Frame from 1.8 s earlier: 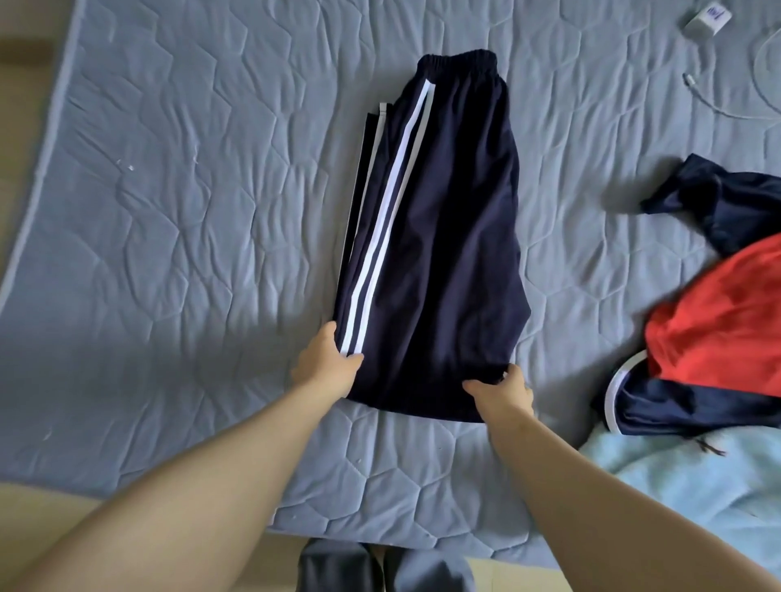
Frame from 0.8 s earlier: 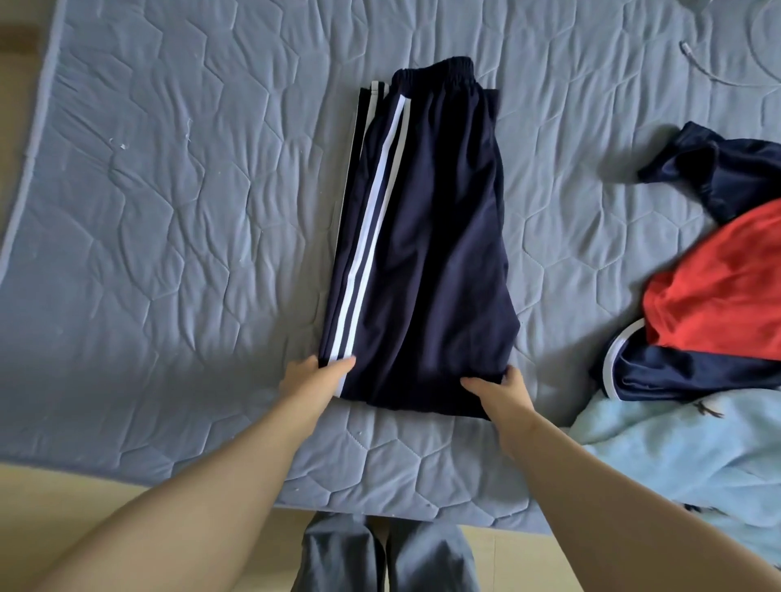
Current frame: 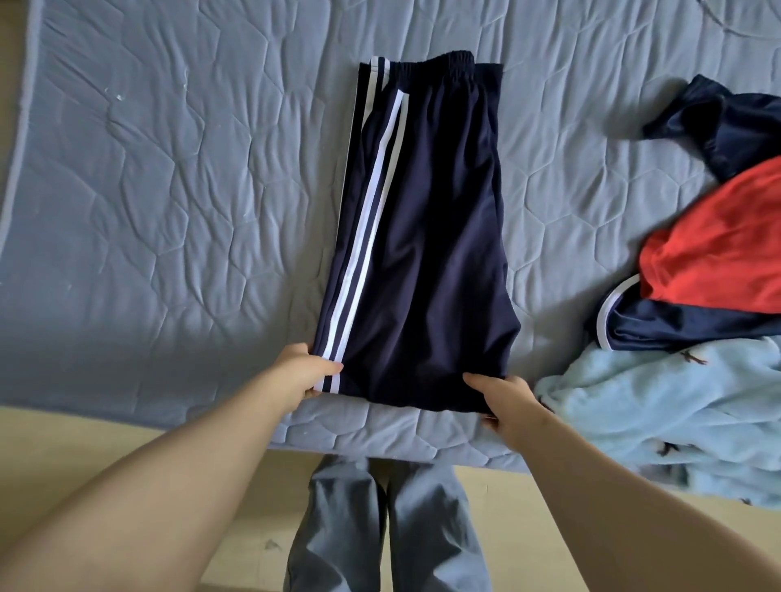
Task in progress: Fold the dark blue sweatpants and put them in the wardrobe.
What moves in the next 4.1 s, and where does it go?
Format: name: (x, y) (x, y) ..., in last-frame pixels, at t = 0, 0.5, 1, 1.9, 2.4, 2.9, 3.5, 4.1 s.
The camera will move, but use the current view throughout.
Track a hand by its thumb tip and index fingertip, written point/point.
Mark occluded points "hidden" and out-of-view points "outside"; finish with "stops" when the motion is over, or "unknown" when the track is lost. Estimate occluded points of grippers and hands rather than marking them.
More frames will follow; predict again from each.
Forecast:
dark blue sweatpants with white stripes: (421, 238) (405, 353) (414, 279) (429, 243) (418, 244) (363, 357) hidden hidden
left hand: (341, 363)/(328, 350) (307, 503)/(298, 487) (332, 245)/(336, 245) (377, 250)/(350, 231) (383, 236)/(359, 244) (306, 321)/(318, 337) unknown
right hand: (460, 374)/(470, 380) (445, 520)/(453, 521) (523, 287)/(545, 276) (485, 283)/(515, 280) (454, 251)/(479, 260) (422, 329)/(439, 345) unknown

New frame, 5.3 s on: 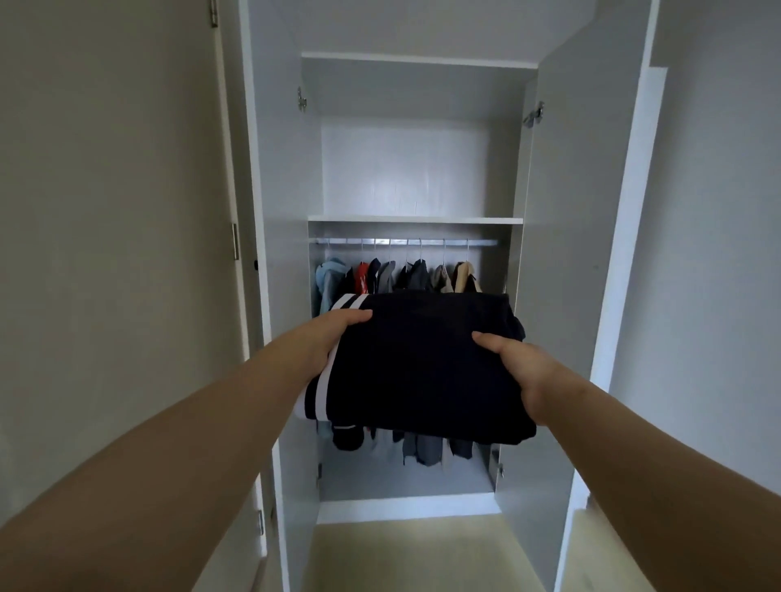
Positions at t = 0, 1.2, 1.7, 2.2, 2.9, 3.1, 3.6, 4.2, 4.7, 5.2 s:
dark blue sweatpants with white stripes: (417, 366) (398, 189) (368, 183) (364, 209) (347, 209) (346, 209) (348, 207) (358, 207) hidden hidden
left hand: (378, 316)/(375, 331) (377, 173)/(376, 180) (351, 166)/(348, 169) (338, 206)/(337, 209) (333, 206)/(334, 208) (330, 208)/(327, 209) (342, 202)/(341, 209) (361, 220)/(366, 216) (391, 295)/(394, 291) (504, 343)/(504, 342)
right hand: (464, 332)/(475, 343) (416, 175)/(421, 181) (385, 173)/(390, 175) (381, 201)/(386, 206) (359, 204)/(359, 207) (361, 204)/(360, 208) (366, 203)/(364, 206) (375, 217)/(375, 217) (406, 296)/(403, 295) (521, 363)/(515, 359)

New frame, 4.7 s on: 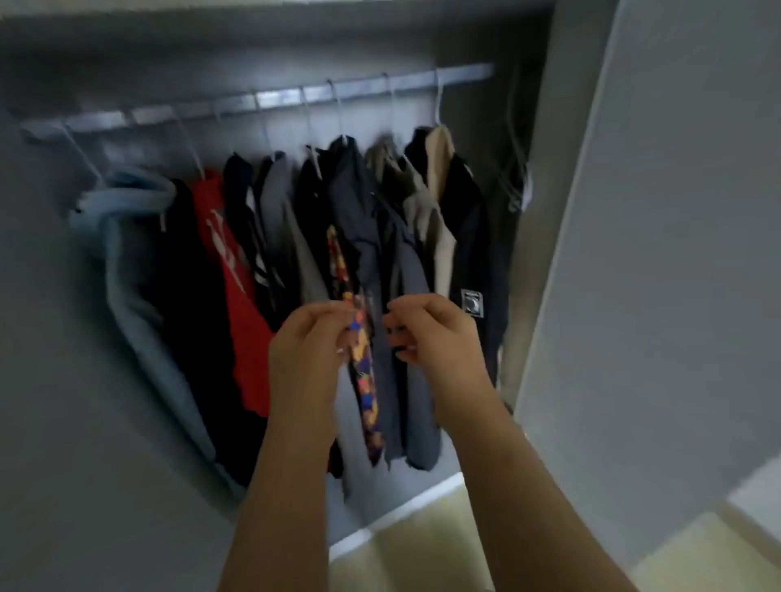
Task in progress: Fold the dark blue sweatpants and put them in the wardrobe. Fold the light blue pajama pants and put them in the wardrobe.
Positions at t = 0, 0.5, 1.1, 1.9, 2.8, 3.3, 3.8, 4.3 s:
left hand: (339, 311)/(350, 304) outside unknown

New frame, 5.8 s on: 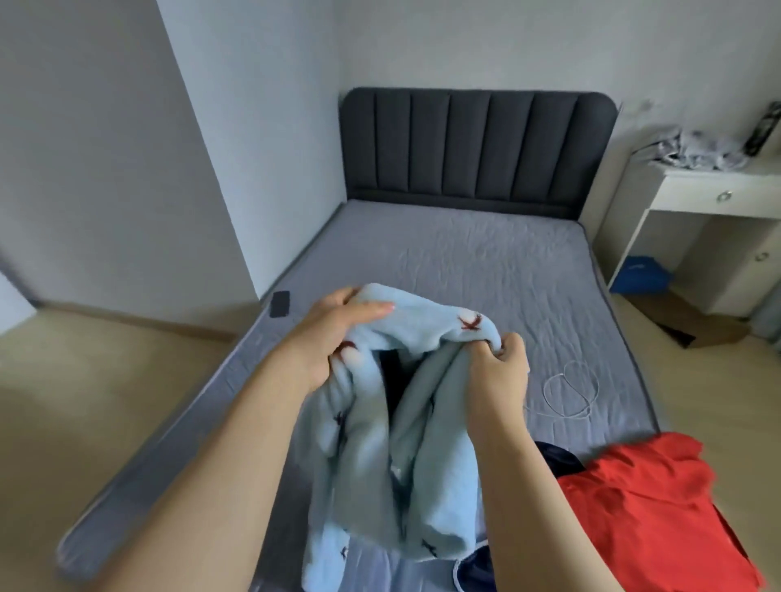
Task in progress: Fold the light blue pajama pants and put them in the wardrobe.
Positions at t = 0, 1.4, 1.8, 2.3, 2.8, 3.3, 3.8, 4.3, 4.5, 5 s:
light blue fleece pajama pants: (397, 433) (392, 395) (439, 450) (424, 448) (426, 462) (426, 435) (431, 424) (420, 407) (406, 386) (402, 227)
left hand: (398, 316)/(389, 310) (370, 241)/(390, 247) (436, 349)/(429, 326) (391, 294)/(388, 284) (433, 412)/(471, 331) (436, 284)/(434, 275) (398, 290)/(377, 263) (403, 261)/(414, 268) (373, 210)/(385, 218) outside
right hand: (481, 349)/(487, 353) (416, 368)/(410, 354) (473, 305)/(451, 307) (464, 340)/(470, 333) (484, 341)/(481, 338) (443, 346)/(435, 325) (466, 323)/(489, 332) (441, 338)/(455, 338) (459, 380)/(461, 368) (530, 55)/(536, 34)

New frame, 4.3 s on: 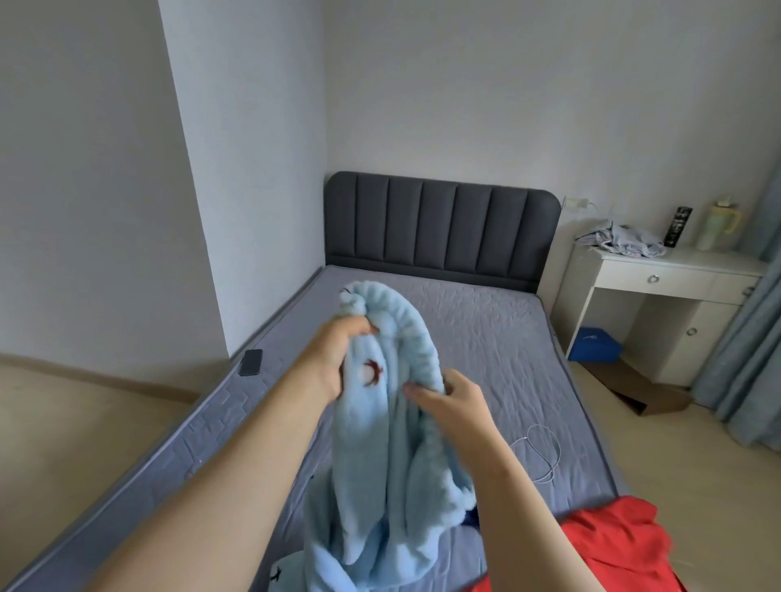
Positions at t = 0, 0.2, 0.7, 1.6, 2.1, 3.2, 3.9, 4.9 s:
light blue fleece pajama pants: (384, 446) (374, 427) (375, 305) (386, 345) (373, 374) (394, 418) (365, 404) (379, 326)
left hand: (376, 325)/(384, 331) (354, 284)/(363, 291) (327, 124)/(329, 135) (300, 233)/(297, 215) (261, 235)/(283, 231) (411, 306)/(394, 292) (340, 283)/(350, 248) (329, 217)/(350, 194)
right hand: (405, 390)/(416, 391) (420, 429)/(421, 418) (463, 194)/(465, 183) (551, 227)/(551, 184) (488, 279)/(490, 267) (430, 292)/(414, 302) (387, 334)/(418, 339) (427, 233)/(435, 227)

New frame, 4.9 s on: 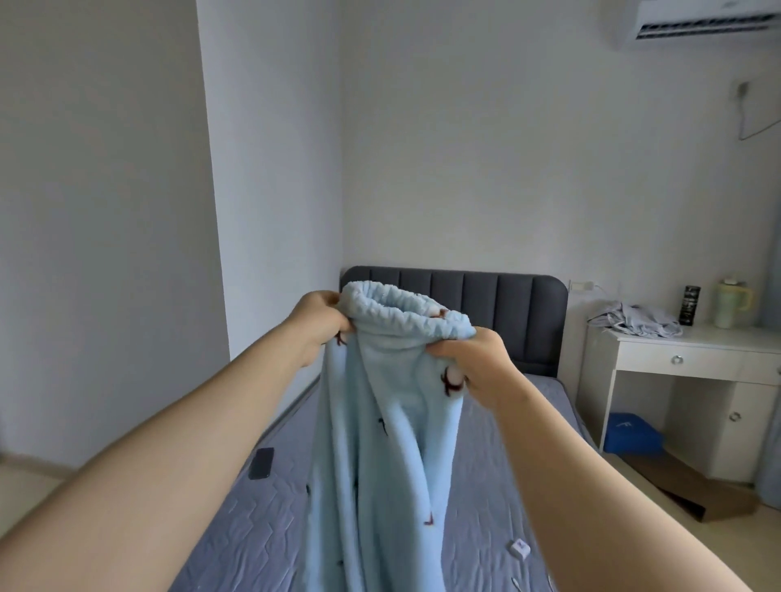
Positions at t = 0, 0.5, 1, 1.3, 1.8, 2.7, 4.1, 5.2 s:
light blue fleece pajama pants: (384, 439) (377, 372) (379, 330) (375, 333) (340, 388) (272, 403) outside outside
left hand: (338, 336)/(356, 316) (324, 233)/(328, 223) (313, 127)/(309, 145) (300, 122)/(298, 147) (303, 278)/(311, 289) (227, 335)/(228, 334) (259, 565)/(258, 562) outside
right hand: (426, 347)/(433, 342) (431, 255)/(444, 251) (465, 167)/(448, 163) (456, 175)/(448, 175) (379, 286)/(371, 289) (328, 360)/(322, 352) (331, 591)/(331, 582) outside

